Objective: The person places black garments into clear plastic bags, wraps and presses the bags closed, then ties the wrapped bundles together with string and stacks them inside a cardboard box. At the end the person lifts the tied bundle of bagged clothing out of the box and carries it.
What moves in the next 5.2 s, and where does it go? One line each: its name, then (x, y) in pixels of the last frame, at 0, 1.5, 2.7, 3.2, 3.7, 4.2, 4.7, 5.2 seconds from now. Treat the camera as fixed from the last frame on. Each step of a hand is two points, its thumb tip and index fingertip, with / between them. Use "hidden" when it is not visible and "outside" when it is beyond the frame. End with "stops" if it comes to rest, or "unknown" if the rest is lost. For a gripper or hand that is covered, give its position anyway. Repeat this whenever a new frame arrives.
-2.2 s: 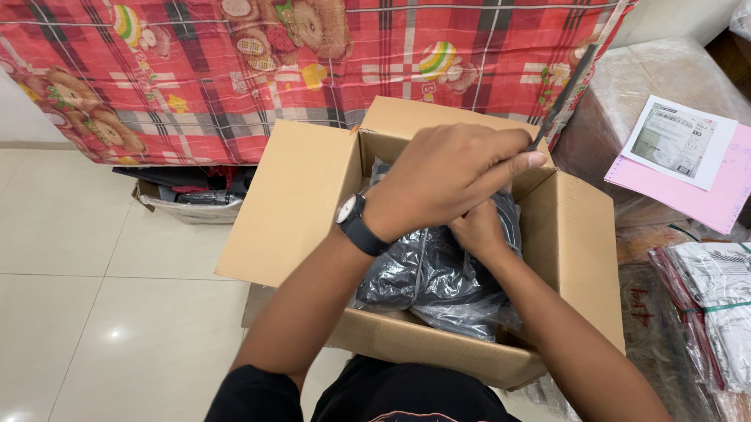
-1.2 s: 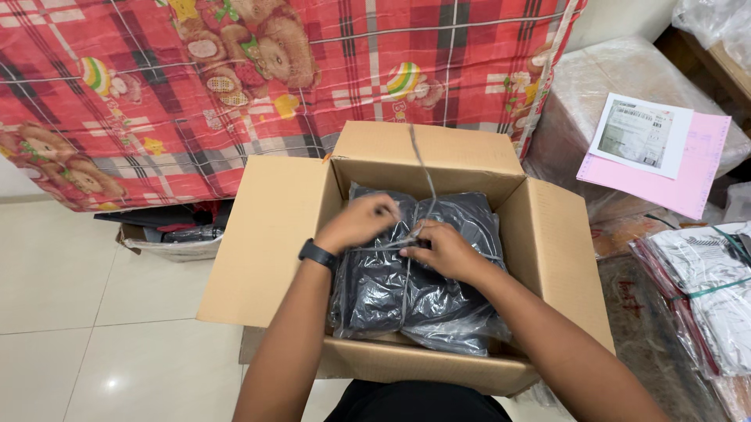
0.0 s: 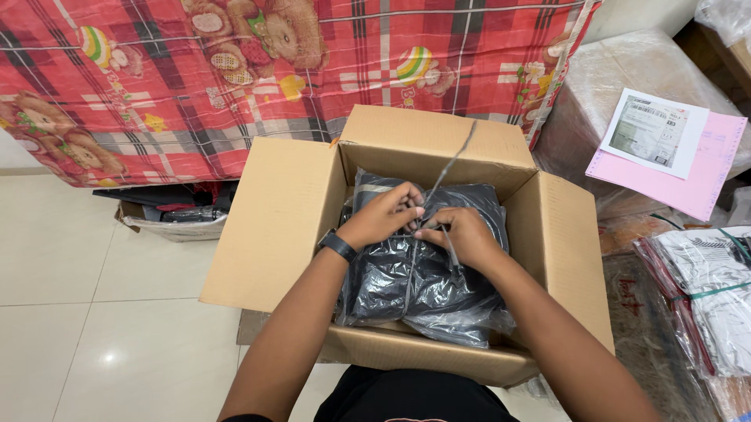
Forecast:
grey tying string: (419, 225) (431, 244) (450, 249) (440, 250) (434, 230) (437, 223) (438, 221) (444, 225)
left hand: (421, 212)/(421, 205) (465, 206)/(464, 206) (485, 227)/(480, 228) (467, 201)/(463, 204) (436, 196)/(431, 197) (438, 220)/(440, 208) (439, 232)/(439, 207) (435, 226)/(437, 217)
right hand: (418, 238)/(425, 231) (424, 284)/(425, 273) (408, 288)/(410, 282) (486, 238)/(478, 251) (445, 223)/(442, 226) (444, 219)/(441, 223) (444, 212)/(444, 217) (448, 211)/(445, 216)

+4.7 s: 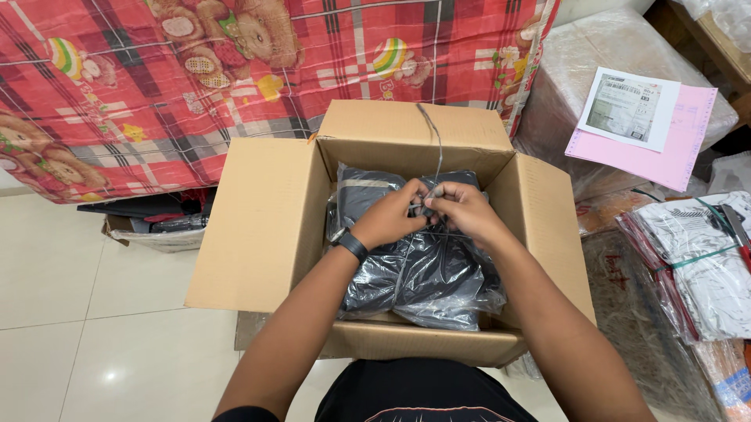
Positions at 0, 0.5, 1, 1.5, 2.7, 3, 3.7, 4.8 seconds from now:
grey tying string: (424, 211) (429, 214) (427, 220) (422, 217) (412, 232) (410, 229) (409, 231) (399, 232)
left hand: (426, 221)/(424, 196) (421, 216)/(422, 206) (423, 214)/(422, 211) (419, 207)/(416, 217) (380, 208)/(357, 215) (374, 208)/(349, 218) (367, 211)/(348, 219) (674, 327)/(670, 302)
right hand: (429, 201)/(430, 206) (434, 200)/(431, 206) (435, 205)/(443, 186) (427, 221)/(431, 212) (461, 217)/(460, 221) (463, 225)/(466, 231) (464, 234)/(467, 240) (730, 379)/(727, 367)

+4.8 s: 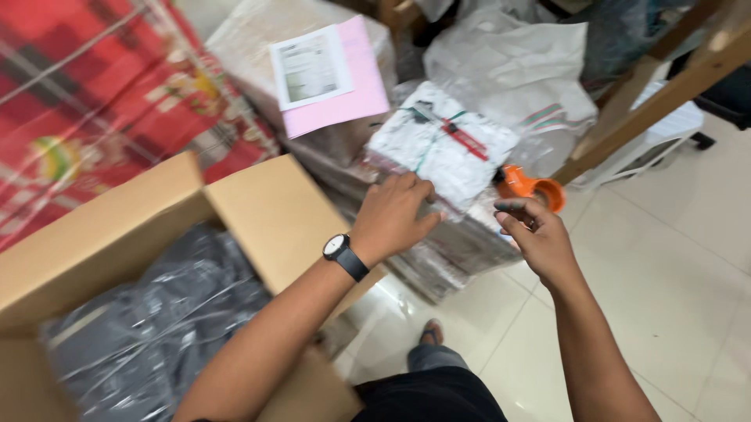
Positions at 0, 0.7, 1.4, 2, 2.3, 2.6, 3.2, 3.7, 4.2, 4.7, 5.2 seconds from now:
bundle of black garments in clear plastic bags: (153, 334) (153, 334) (153, 334) (153, 334) (153, 334) (153, 334) (153, 334) (153, 334) (153, 334) (153, 334) (200, 312)
grey tying string: (155, 340) (155, 340) (155, 340) (155, 340) (155, 340) (155, 340) (155, 340) (155, 340) (155, 340) (155, 340) (188, 307)
red utility knife: (455, 131) (455, 131) (463, 126) (359, 82) (331, 69) stops
bundle of white and red bagged garments with green string: (440, 147) (440, 147) (440, 147) (440, 147) (440, 147) (440, 147) (438, 152) (446, 134) (456, 113) (423, 152) (318, 197)
left hand: (440, 218)/(429, 200) (468, 174)/(454, 157) (449, 166)/(433, 154) (358, 123)/(346, 118) (329, 108)/(321, 106) (344, 122)/(327, 120) (390, 211)/(394, 211) (393, 190)/(396, 193) (382, 175)/(372, 172) (339, 202)/(324, 186) (139, 316)/(102, 360)
right hand: (501, 217)/(498, 208) (493, 170)/(489, 165) (459, 162)/(450, 162) (362, 113)/(361, 121) (354, 102)/(348, 106) (417, 109)/(412, 109) (444, 154)/(447, 142) (447, 127)/(442, 123) (455, 103)/(436, 95) (409, 133)/(384, 129) (362, 149)/(343, 152)

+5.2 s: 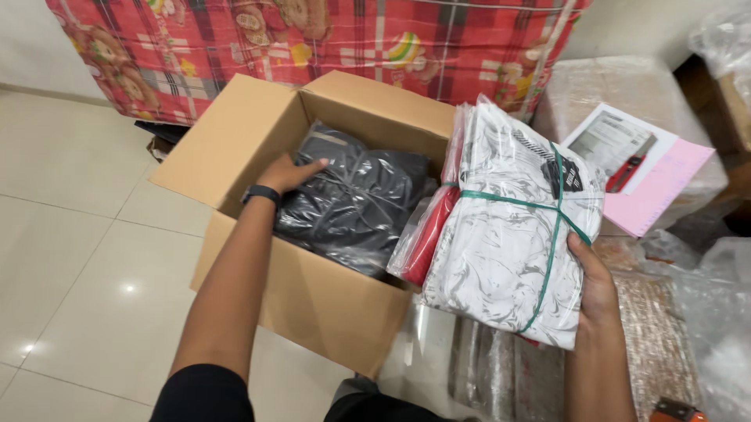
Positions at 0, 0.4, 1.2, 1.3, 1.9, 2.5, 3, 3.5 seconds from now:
bundle of black garments in clear plastic bags: (350, 197) (351, 196) (228, 28) (260, 34) (397, 155) (438, 177) (499, 256) (495, 371)
grey tying string: (350, 186) (358, 192) hidden hidden hidden hidden (510, 230) (505, 360)
bundle of white and red bagged garments with green string: (510, 223) (457, 224) (415, 200) (390, 193) hidden hidden (377, 138) (490, 212)
left hand: (329, 161)/(291, 160) (338, 171)/(330, 168) (275, 98)/(246, 86) (305, 124)/(291, 135) (382, 261)/(384, 263) (296, 147)/(332, 148) (377, 181)/(412, 188) (457, 247)/(479, 269)
right hand: (570, 237)/(551, 222) (526, 233)/(520, 223) (478, 203)/(474, 191) (458, 197)/(454, 184) (442, 209)/(444, 197) (485, 231)/(486, 222) (568, 317)/(569, 309) outside

